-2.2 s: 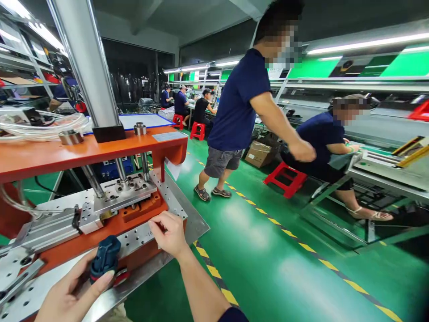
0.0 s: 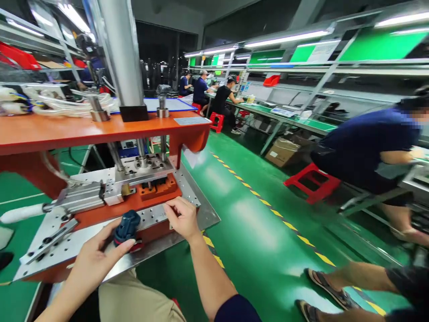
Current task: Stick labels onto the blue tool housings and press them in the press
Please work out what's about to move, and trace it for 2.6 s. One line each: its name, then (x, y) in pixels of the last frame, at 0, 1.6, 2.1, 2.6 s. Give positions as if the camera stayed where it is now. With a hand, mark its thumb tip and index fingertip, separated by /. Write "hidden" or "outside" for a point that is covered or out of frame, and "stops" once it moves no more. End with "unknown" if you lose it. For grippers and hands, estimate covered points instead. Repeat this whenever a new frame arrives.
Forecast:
blue tool housing: (127, 228) (152, 183) (152, 183) hidden
blue tool housing: hidden (204, 191) (208, 197) outside
left hand: (131, 239)/(126, 222) (138, 196)/(131, 173) (4, 265)/(49, 253) outside
right hand: (166, 206)/(164, 211) (204, 196)/(202, 193) (194, 204)/(190, 195) unknown

